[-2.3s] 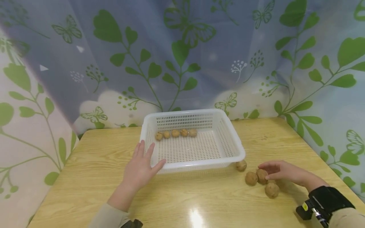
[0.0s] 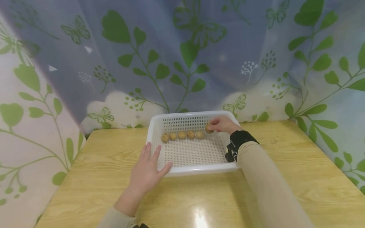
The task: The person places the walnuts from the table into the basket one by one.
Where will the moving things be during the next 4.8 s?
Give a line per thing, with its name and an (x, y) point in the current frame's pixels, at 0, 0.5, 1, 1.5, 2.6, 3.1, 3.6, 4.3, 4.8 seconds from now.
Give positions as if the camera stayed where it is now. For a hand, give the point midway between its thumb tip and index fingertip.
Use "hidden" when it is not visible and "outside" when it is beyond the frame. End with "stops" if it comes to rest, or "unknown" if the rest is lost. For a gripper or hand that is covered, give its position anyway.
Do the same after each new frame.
light brown walnut: (283, 197) (283, 197) (283, 197) (283, 197) (283, 198) (282, 186) (263, 150) (205, 120) (177, 126)
right hand: (209, 125) (209, 128) (217, 115) (238, 130) (275, 186) (274, 177) (257, 146) (203, 118) (176, 125)

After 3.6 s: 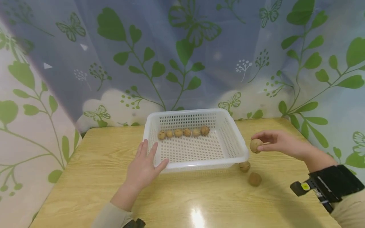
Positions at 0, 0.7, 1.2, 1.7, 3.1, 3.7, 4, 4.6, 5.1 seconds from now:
light brown walnut: (256, 146) (200, 117) (174, 124) (164, 140) stops
right hand: (251, 142) (199, 116) (173, 123) (164, 139) (178, 120) (209, 126) (223, 131) (244, 140) (246, 160)

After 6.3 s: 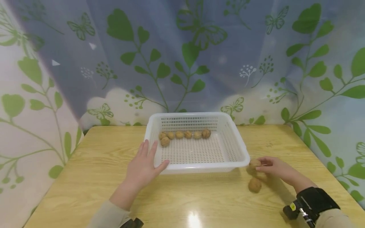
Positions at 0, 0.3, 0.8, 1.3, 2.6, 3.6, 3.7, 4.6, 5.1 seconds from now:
light brown walnut: (254, 165) (264, 151) (238, 125) (200, 116) (176, 142) stops
brown walnut: (255, 185) (255, 185) (255, 185) (255, 185) (255, 185) (255, 185) (255, 185) (254, 184) (262, 176)
right hand: (253, 161) (261, 149) (237, 125) (200, 118) (181, 137) (239, 143) (246, 146) (250, 180) (257, 173)

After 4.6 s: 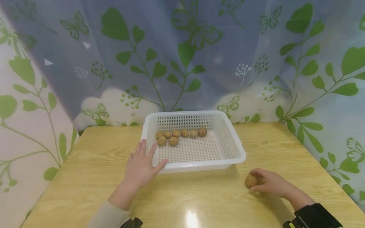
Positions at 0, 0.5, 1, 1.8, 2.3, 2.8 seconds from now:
brown walnut: (251, 181) (258, 173) (245, 135) (191, 115) (184, 135) (184, 138)
right hand: (246, 178) (254, 170) (240, 134) (191, 116) (184, 135) (184, 137)

